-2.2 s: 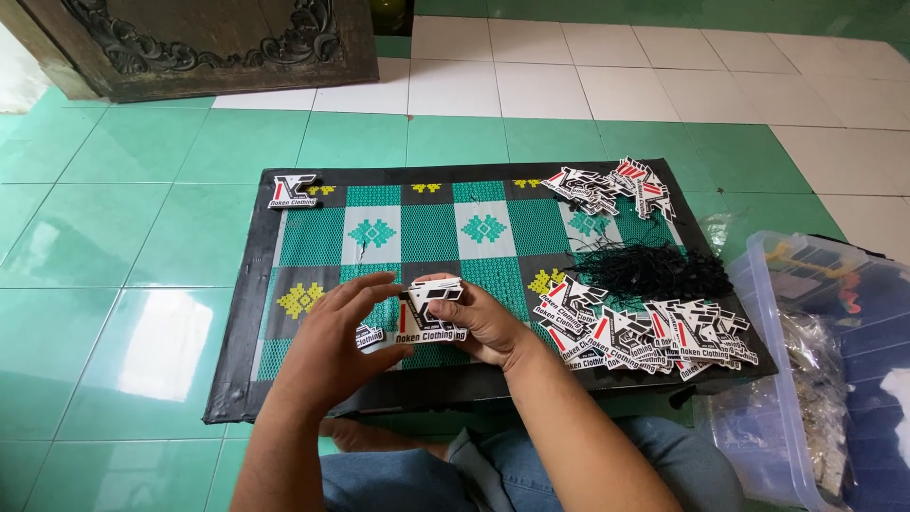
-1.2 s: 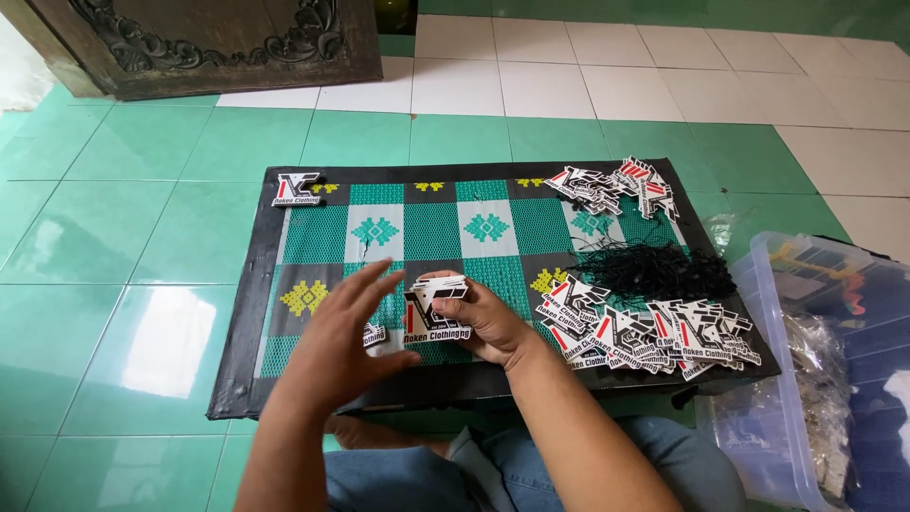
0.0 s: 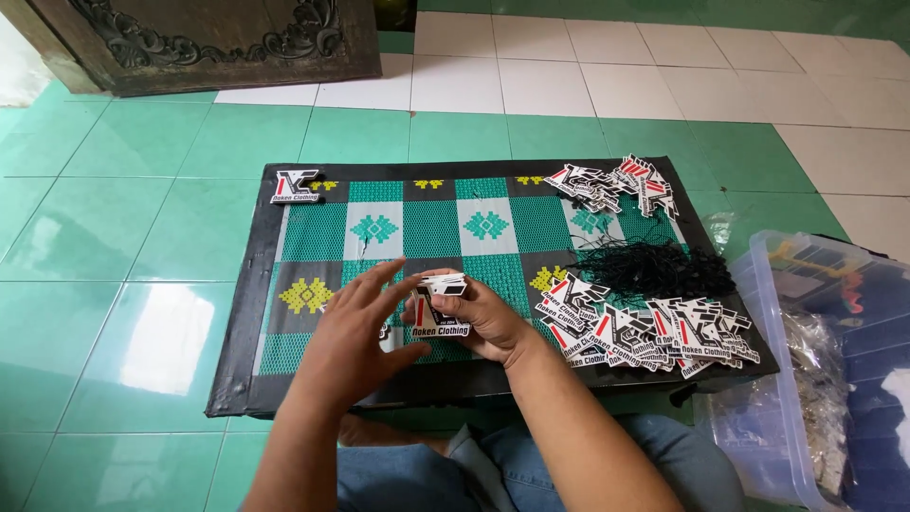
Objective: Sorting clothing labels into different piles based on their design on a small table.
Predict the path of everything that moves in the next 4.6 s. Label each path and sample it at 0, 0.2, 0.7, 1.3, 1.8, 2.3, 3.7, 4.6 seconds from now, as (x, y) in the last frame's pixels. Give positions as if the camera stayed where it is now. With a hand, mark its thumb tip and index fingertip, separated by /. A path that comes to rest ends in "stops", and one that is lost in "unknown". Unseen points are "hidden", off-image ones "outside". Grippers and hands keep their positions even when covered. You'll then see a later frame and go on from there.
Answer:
white logo clothing label: hidden (431, 312) (432, 307) (377, 282) (353, 309) hidden hidden hidden
white logo clothing label: hidden hidden hidden hidden hidden hidden (433, 300) (356, 311)
left hand: (422, 352)/(422, 280) (420, 348)/(419, 285) (411, 349)/(414, 284) (376, 300)/(376, 282) (352, 338)/(333, 289) (420, 345)/(419, 281) (421, 337)/(408, 282) (360, 340)/(340, 286)

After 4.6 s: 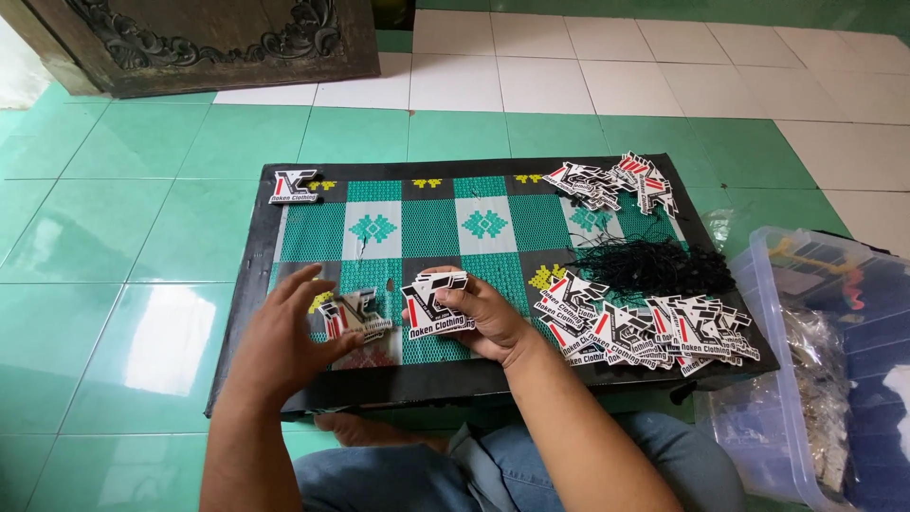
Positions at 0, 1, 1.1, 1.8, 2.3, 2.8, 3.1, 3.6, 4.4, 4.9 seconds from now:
white logo clothing label: hidden (353, 265) (341, 261) (352, 294) hidden hidden hidden hidden hidden hidden
white logo clothing label: hidden hidden hidden hidden hidden (399, 300) (370, 273) (351, 299) hidden hidden
left hand: (356, 343)/(335, 289) (332, 277)/(359, 258) (310, 277)/(343, 250) (350, 328)/(332, 270) (416, 361)/(402, 280) (393, 335)/(377, 281) (340, 272)/(358, 263) (351, 319)/(332, 278) (357, 352)/(324, 309) (362, 341)/(354, 306)

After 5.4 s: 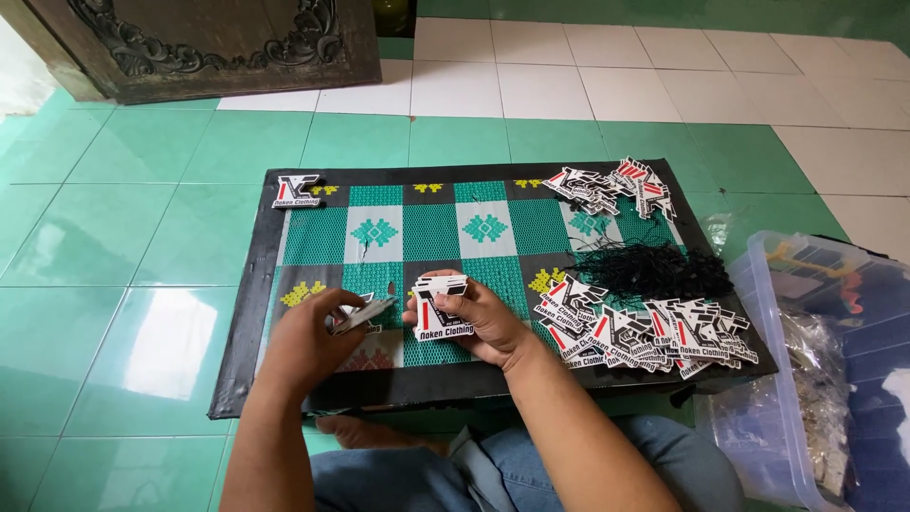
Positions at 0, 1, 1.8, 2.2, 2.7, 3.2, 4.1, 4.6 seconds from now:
small stack of clothing labels: (360, 316) (344, 318) (369, 310) (368, 310) (372, 314) (375, 326) (383, 325) (380, 336)
left hand: (357, 336)/(363, 306) (344, 331)/(351, 321) (370, 302)/(383, 282) (371, 303)/(364, 288) (371, 298)/(360, 289) (360, 305)/(359, 300) (390, 329)/(394, 313) (389, 349)/(394, 334)

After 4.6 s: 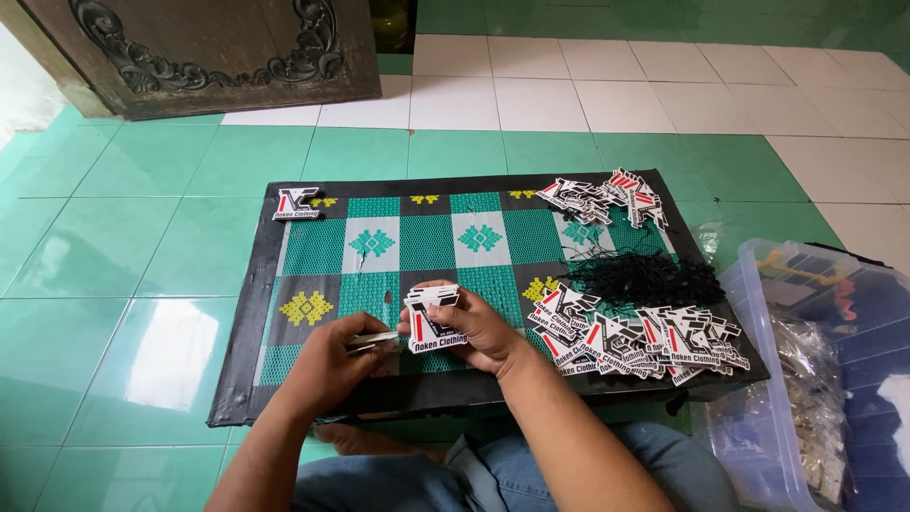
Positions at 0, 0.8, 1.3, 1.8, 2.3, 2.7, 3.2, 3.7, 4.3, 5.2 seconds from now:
thick stack of clothing labels: (435, 317) (428, 341) (425, 351) (426, 344) (428, 341) stops
small stack of clothing labels: (371, 343) (361, 322) (376, 318) (367, 330) (357, 324) (359, 327) (359, 324) (340, 308) (295, 240) (288, 242)
left hand: (383, 357)/(389, 341) (374, 327)/(379, 315) (362, 293)/(376, 305) (375, 344)/(380, 299) (372, 333)/(375, 306) (369, 339)/(371, 313) (354, 339)/(358, 317) (335, 319)/(343, 294) (288, 237)/(294, 221) (284, 233)/(292, 220)
right hand: (432, 312)/(417, 289) (427, 348)/(403, 316) (423, 366)/(397, 335) (423, 360)/(400, 326) (425, 349)/(402, 317) (428, 344)/(404, 314) stops

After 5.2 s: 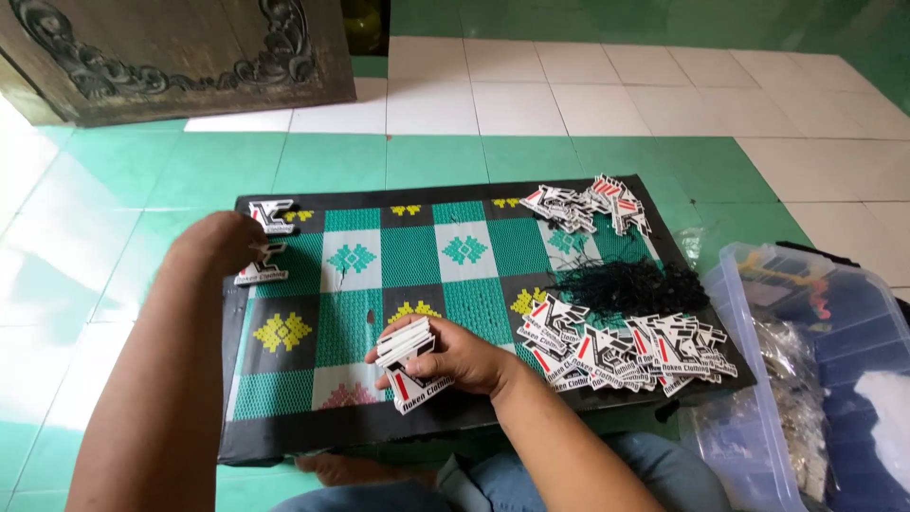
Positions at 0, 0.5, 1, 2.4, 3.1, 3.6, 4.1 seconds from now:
thick stack of clothing labels: (411, 363) (427, 332) (429, 323) (424, 328) stops
white logo clothing label: hidden hidden (426, 323) (369, 321) (356, 338) hidden hidden
left hand: (257, 255)/(266, 240) (312, 253)/(309, 237) (409, 329)/(400, 334) (358, 340)/(347, 306) (340, 344)/(338, 348) (405, 340)/(394, 345) (393, 340)/(386, 346)
right hand: (409, 369)/(384, 336) (422, 328)/(407, 298) (424, 313)/(415, 292) (417, 326)/(413, 294) stops

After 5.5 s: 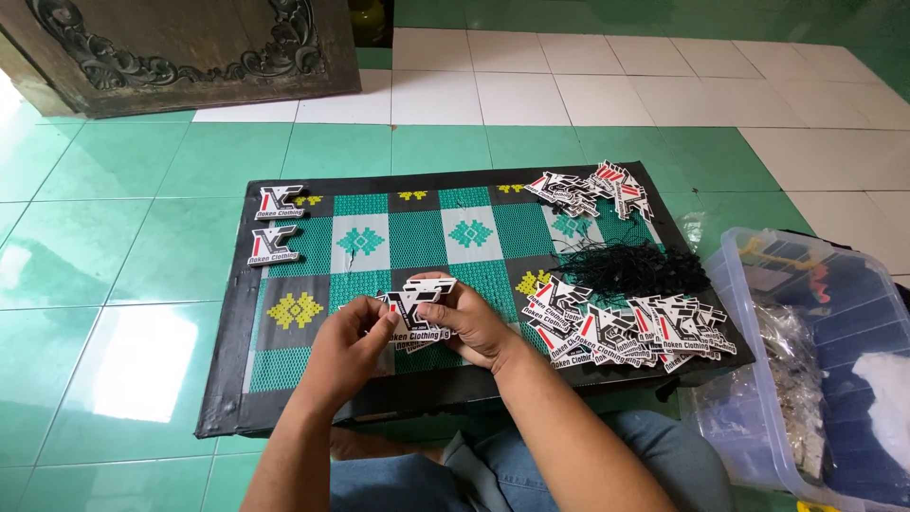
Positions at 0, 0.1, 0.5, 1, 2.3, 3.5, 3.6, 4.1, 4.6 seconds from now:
white logo clothing label: (414, 314) (414, 316) (351, 299) (358, 306) hidden hidden hidden hidden hidden
white logo clothing label: hidden hidden hidden hidden hidden (424, 318) (424, 319) (354, 295) (355, 307)
left hand: (394, 317)/(394, 330) (394, 317)/(399, 329) (329, 306)/(338, 317) (418, 322)/(403, 325) (420, 327)/(406, 327) (420, 324)/(404, 330) (413, 319)/(404, 330) (340, 307)/(352, 322) (421, 325)/(406, 332)

